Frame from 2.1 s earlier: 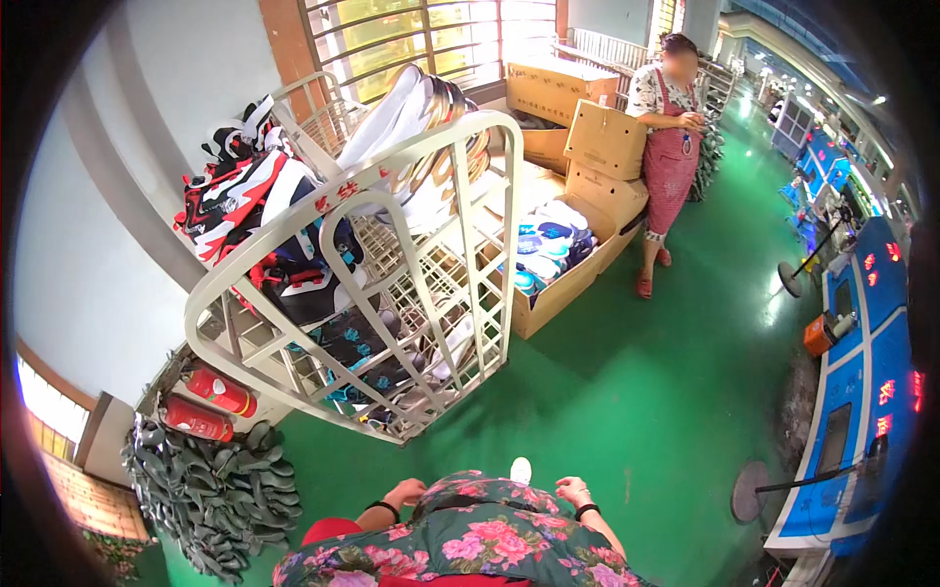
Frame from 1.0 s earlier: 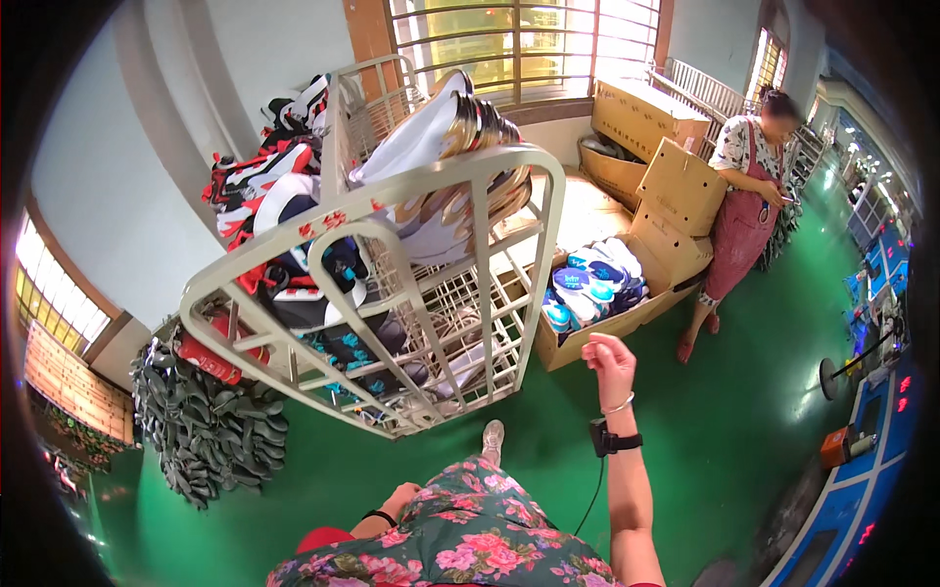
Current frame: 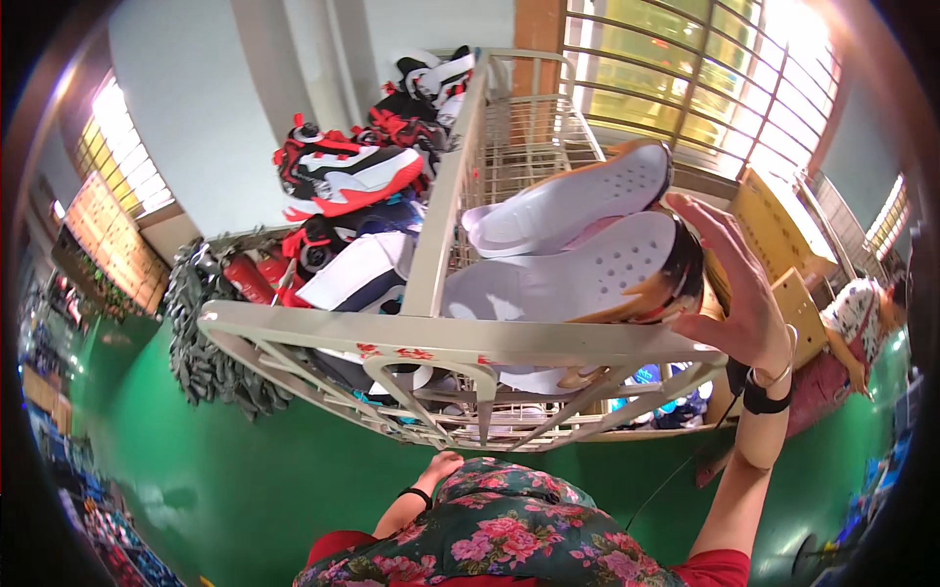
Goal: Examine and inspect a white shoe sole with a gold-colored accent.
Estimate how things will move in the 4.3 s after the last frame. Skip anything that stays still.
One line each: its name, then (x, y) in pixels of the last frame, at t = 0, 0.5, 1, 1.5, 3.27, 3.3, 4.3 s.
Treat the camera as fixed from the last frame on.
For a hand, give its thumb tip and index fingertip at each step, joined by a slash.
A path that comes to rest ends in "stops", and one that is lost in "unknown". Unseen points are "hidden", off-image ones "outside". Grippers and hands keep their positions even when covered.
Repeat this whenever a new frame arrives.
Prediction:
white shoe sole with gold accent: (570, 282) (565, 286) (598, 269) (637, 225) (648, 243) (662, 245) (632, 246)
left hand: (463, 459)/(462, 458) (458, 498)/(456, 502) (472, 475)/(468, 473) (467, 482)/(465, 480) (476, 484)/(471, 484) (476, 484)/(471, 485) (477, 473)/(474, 469)
right hand: (670, 326)/(681, 200) (634, 322)/(630, 199) (653, 301)/(657, 185) (694, 284)/(718, 151) (694, 331)/(775, 251) (702, 330)/(780, 241) (663, 231)/(663, 151)

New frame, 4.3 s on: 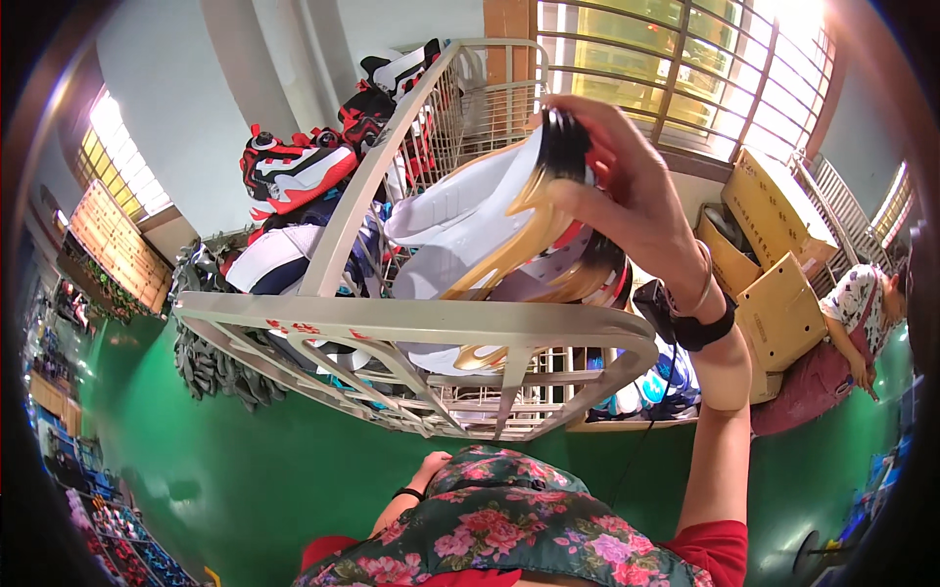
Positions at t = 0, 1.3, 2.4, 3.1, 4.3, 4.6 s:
white shoe sole with gold accent: (492, 213) (468, 239) (506, 266) (479, 280) (447, 287) (450, 294)
left hand: (456, 459)/(454, 455) (449, 473)/(446, 471) (502, 408)/(496, 374) (529, 399)/(537, 383) (563, 389)/(558, 372) (548, 388)/(553, 365)
right hand: (549, 196)/(550, 112) (523, 280)/(496, 133) (589, 370)/(645, 377) (565, 404)/(574, 460) (584, 436)/(620, 483) (592, 431)/(641, 470)

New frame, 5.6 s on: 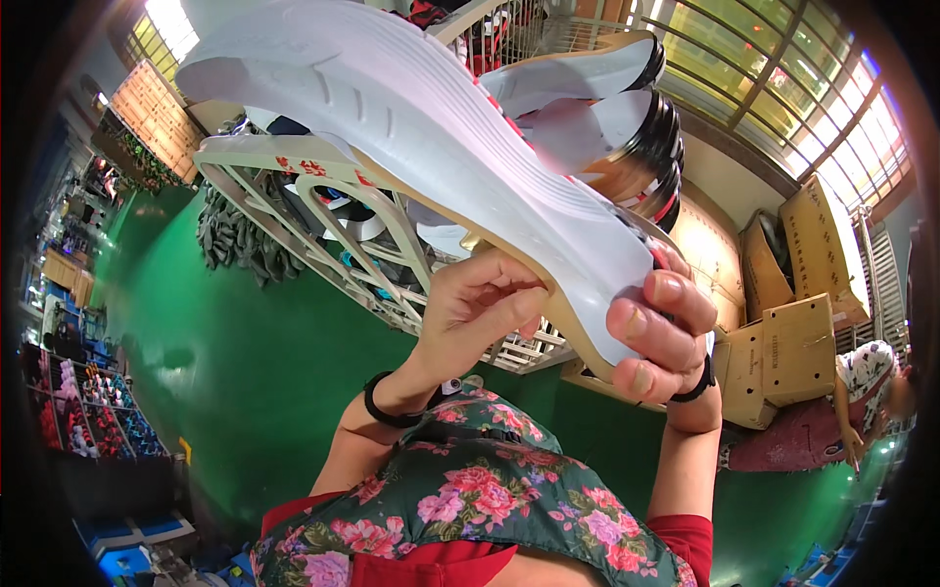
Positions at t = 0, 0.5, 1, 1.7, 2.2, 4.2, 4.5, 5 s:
white shoe sole with gold accent: (463, 161) (460, 165) (465, 160) (454, 164) (449, 170) (469, 151) (473, 145) (487, 140)
left hand: (526, 293)/(550, 278) (511, 281)/(536, 281) (515, 286)/(525, 250) (455, 226)/(484, 249) (349, 179)/(387, 181) (352, 162)/(379, 180) (351, 148)/(373, 183) (355, 145)/(378, 184)
right hand: (579, 338)/(589, 375) (579, 354)/(598, 369) (604, 323)/(610, 324) (595, 310)/(596, 313) (587, 327)/(579, 338) (618, 312)/(636, 295) (609, 307)/(646, 263) (593, 315)/(661, 235)

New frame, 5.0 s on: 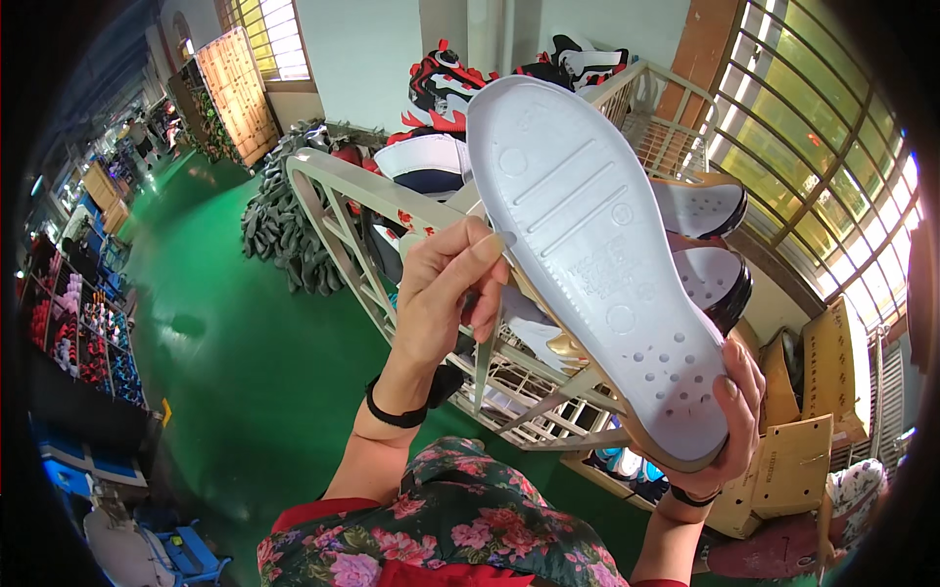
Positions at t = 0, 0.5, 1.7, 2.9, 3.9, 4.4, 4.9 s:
white shoe sole with gold accent: (605, 270) (609, 288) (590, 282) (555, 236) (572, 267) (608, 302) (615, 294)
left hand: (487, 235)/(495, 276) (513, 293)/(496, 232) (521, 340)/(506, 298) (517, 349)/(501, 301) (521, 341)/(513, 312) (504, 320)/(473, 317) (531, 373)/(499, 297)
right hand: (643, 427)/(714, 377) (644, 468)/(736, 360) (694, 465)/(750, 363) (653, 509)/(729, 333) (709, 473)/(739, 388) (700, 433)/(742, 384) (762, 432)/(807, 378)

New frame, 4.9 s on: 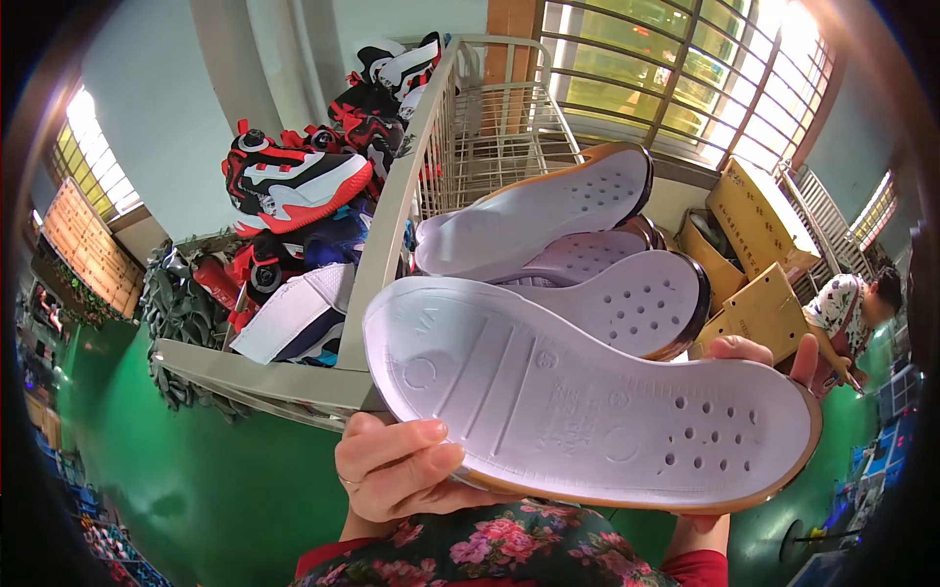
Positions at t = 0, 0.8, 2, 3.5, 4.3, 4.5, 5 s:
white shoe sole with gold accent: (585, 411) (649, 276) (546, 311) (538, 285) stops
left hand: (521, 473)/(458, 452) (442, 487)/(444, 499) (463, 488)/(462, 493) unknown
right hand: (756, 402)/(776, 325) (781, 366)/(799, 283) (660, 338)/(687, 221) (586, 388)/(606, 356) (592, 378)/(608, 352) (600, 373)/(615, 344) (607, 371)/(615, 348)

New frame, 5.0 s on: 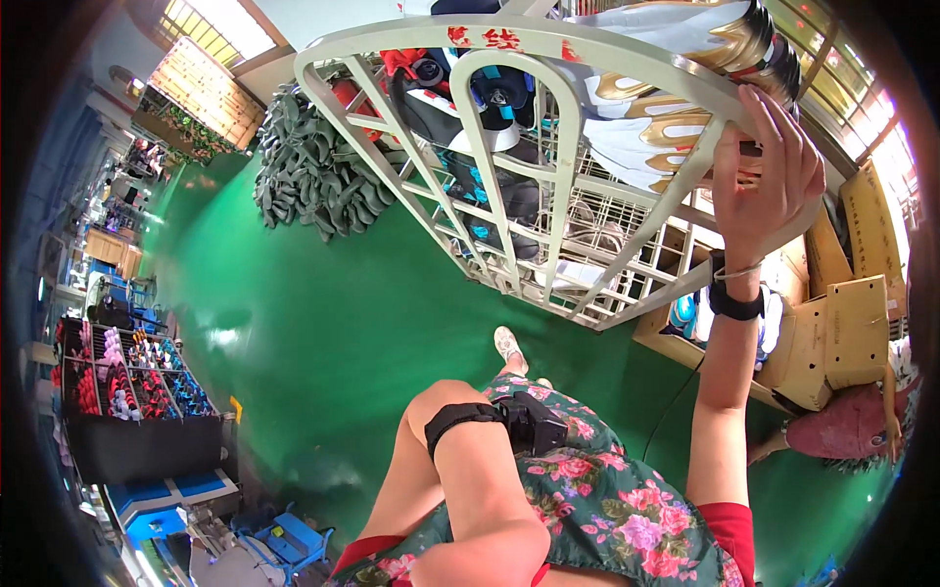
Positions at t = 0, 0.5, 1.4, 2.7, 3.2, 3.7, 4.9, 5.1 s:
right hand: (738, 126)/(745, 91) (739, 120)/(741, 87) (736, 134)/(748, 96) (725, 110)/(757, 80) unknown

